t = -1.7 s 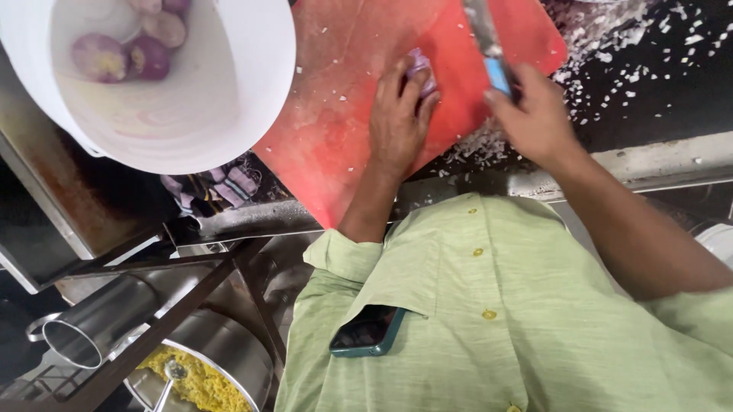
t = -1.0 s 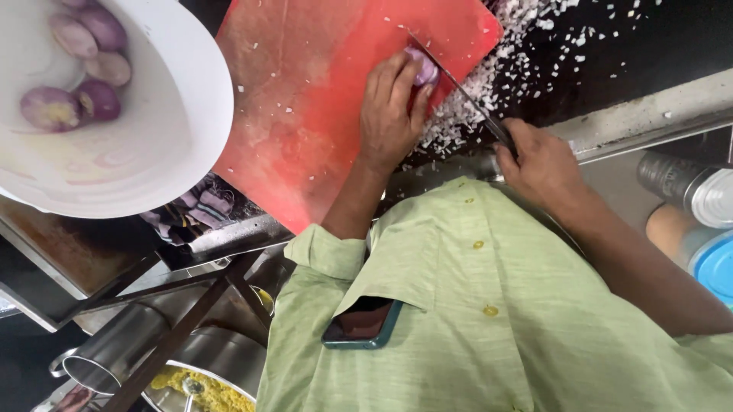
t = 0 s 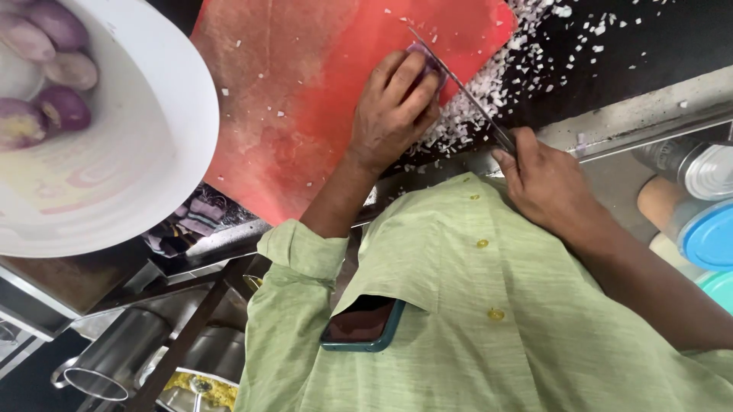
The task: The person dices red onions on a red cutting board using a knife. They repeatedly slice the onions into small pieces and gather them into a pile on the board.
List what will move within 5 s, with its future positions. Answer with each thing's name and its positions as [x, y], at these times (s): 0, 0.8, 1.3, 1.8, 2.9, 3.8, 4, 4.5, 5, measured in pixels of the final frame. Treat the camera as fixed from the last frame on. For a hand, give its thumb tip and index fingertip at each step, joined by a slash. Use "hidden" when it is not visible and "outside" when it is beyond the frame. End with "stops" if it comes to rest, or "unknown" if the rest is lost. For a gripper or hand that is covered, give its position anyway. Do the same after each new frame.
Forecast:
blue-handled knife: [467, 94] [463, 96] [448, 71] [465, 99] [459, 74] [457, 82] [459, 95] stops
left hand: [431, 98]/[434, 74] [431, 99]/[431, 74] [430, 97]/[431, 73] [431, 99]/[431, 76] [425, 102]/[421, 79] [424, 98]/[418, 75] stops
right hand: [497, 156]/[516, 142] [495, 154]/[518, 141] [481, 129]/[502, 115] [488, 152]/[514, 140] [485, 142]/[508, 130] [490, 150]/[513, 136] [491, 151]/[513, 134] [488, 152]/[511, 138] [492, 157]/[517, 145]

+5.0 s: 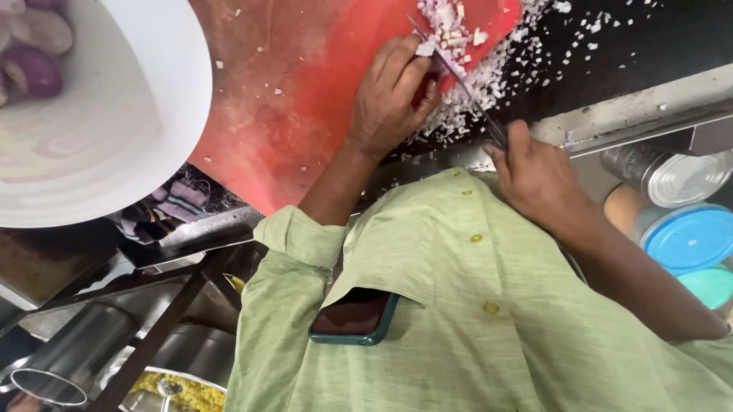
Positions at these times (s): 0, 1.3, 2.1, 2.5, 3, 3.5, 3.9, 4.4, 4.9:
blue-handled knife: [462, 84] [449, 66] [442, 61] [452, 34] [446, 37] [463, 30] [477, 9] [466, 46] [444, 72]
red onion piece: [433, 58] [434, 62] [428, 58] [430, 53] [420, 60] [420, 60] [420, 60] [411, 55] [411, 55]
pile of diced onion: [449, 27] [449, 27] [449, 27] [448, 19] [443, 23] [435, 27] [435, 22] [412, 36] [414, 37]
left hand: [433, 81]/[425, 55] [435, 78]/[428, 53] [432, 76]/[424, 54] [433, 80]/[425, 57] [387, 26]/[376, 13] [389, 24]/[388, 12] [408, 59]/[385, 40] [420, 77]/[397, 41] [418, 79]/[394, 41]
right hand: [491, 148]/[516, 137] [477, 124]/[496, 112] [468, 112]/[489, 103] [478, 88]/[500, 75] [482, 92]/[503, 79] [489, 91]/[517, 85] [495, 49]/[518, 40] [483, 100]/[502, 92] [469, 132]/[491, 127]

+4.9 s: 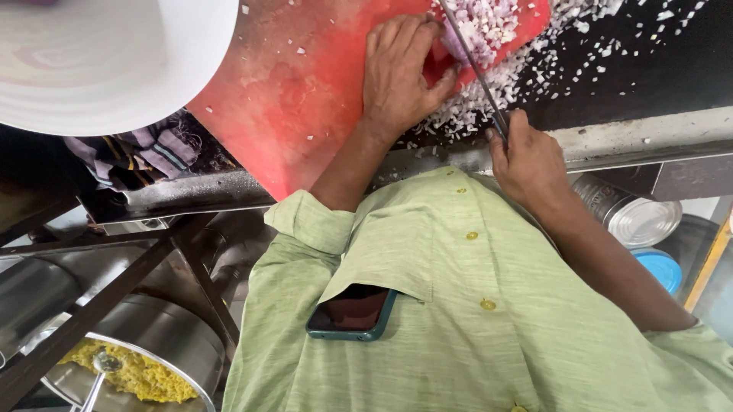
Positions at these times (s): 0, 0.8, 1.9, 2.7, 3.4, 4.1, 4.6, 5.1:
blue-handled knife: [475, 69] [477, 69] [468, 63] [465, 72] [465, 78] [463, 65] [454, 69] [460, 62]
red onion piece: [455, 44] [456, 42] [450, 50] [433, 51] [438, 51] [443, 43] [445, 45] [449, 38]
left hand: [453, 70]/[438, 26] [451, 69]/[439, 25] [454, 70]/[438, 22] [438, 79]/[417, 27] [440, 77]/[424, 38] [428, 65]/[429, 51] [428, 73]/[443, 46] [436, 71]/[443, 43]
right hand: [489, 132]/[511, 131] [494, 136]/[515, 136] [480, 135]/[495, 128] [485, 137]/[504, 129] [485, 134]/[507, 127] [483, 123]/[504, 115] stops

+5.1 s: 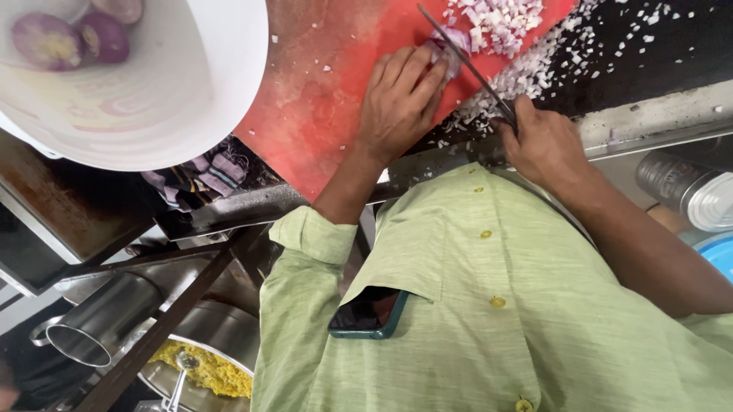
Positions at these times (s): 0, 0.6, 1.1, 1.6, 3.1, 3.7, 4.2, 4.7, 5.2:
blue-handled knife: [473, 70] [509, 61] [467, 69] [531, 71] [517, 69] [488, 85] [482, 82] [477, 79] [472, 76]
red onion piece: [448, 53] [443, 67] [437, 70] [455, 75] [455, 62] [456, 57] stops
pile of diced onion: [504, 21] [487, 18] [510, 28] stops
left hand: [442, 83]/[444, 57] [442, 80]/[463, 34] [427, 73]/[416, 47] [454, 54]/[449, 45] [459, 78]/[452, 52] [456, 70]/[454, 58] [455, 74]/[454, 60] [459, 72]/[456, 62] [458, 78]/[455, 67]
right hand: [499, 125]/[520, 116] [516, 132]/[537, 134] [485, 135]/[502, 138] [523, 122]/[531, 123] [532, 118]/[554, 109] [511, 140]/[534, 130] [509, 140]/[532, 127] [507, 133]/[528, 123] [508, 137]/[526, 125]

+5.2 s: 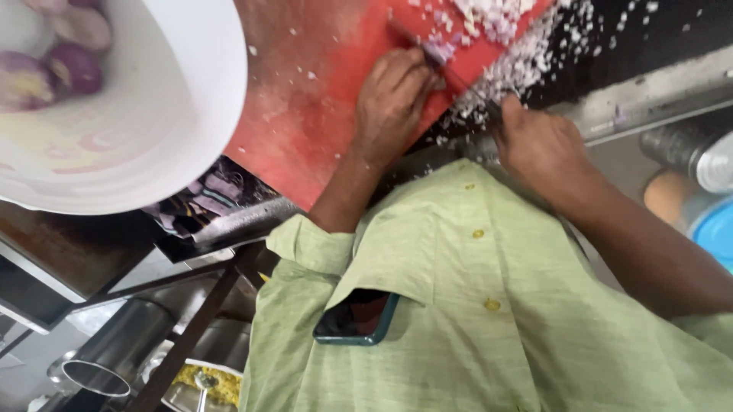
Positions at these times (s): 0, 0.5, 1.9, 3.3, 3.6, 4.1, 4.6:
red onion piece: [433, 57] [431, 61] [432, 64] [421, 71] stops
left hand: [435, 80]/[429, 69] [437, 81]/[427, 71] [430, 89]/[431, 76] stops
right hand: [497, 131]/[514, 118] [495, 132]/[512, 118] [493, 133]/[511, 118] [491, 127]/[508, 111] [494, 132]/[509, 112] [490, 125]/[506, 112] [484, 127]/[502, 109]

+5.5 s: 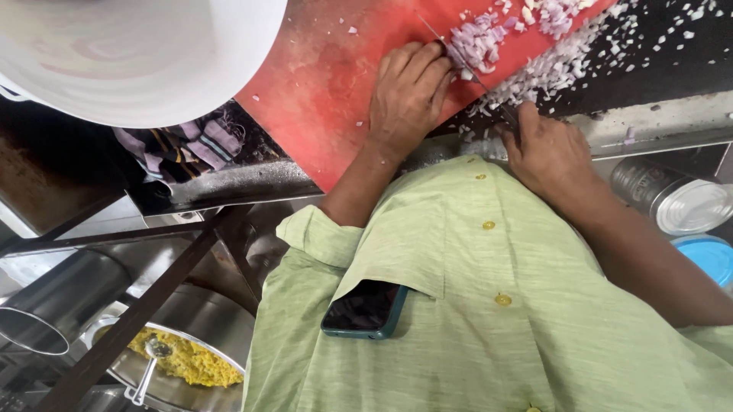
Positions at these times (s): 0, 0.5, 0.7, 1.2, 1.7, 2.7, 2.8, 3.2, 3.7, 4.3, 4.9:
blue-handled knife: [472, 72] [468, 57] [471, 68] [467, 62] [477, 60] [476, 60] [475, 63] [464, 52] [448, 50] [465, 68] [506, 51]
red onion piece: [450, 54] [453, 57] [451, 53] [449, 53] [453, 58] [453, 60] [458, 61] [458, 63] [456, 70] [447, 64] hidden
pile of diced onion: [507, 30] [507, 30] [507, 30] [507, 30] [507, 30] [507, 30] [507, 30] [507, 30] [507, 30] [507, 30] [490, 29]
right hand: [501, 130]/[526, 119] [497, 118]/[522, 106] [501, 129]/[527, 115] [499, 124]/[525, 109] [499, 118]/[525, 108] [499, 118]/[526, 111] [502, 123]/[528, 114] [498, 111]/[522, 98] [485, 110]/[509, 95] [499, 127]/[525, 116] [507, 111]/[529, 105]

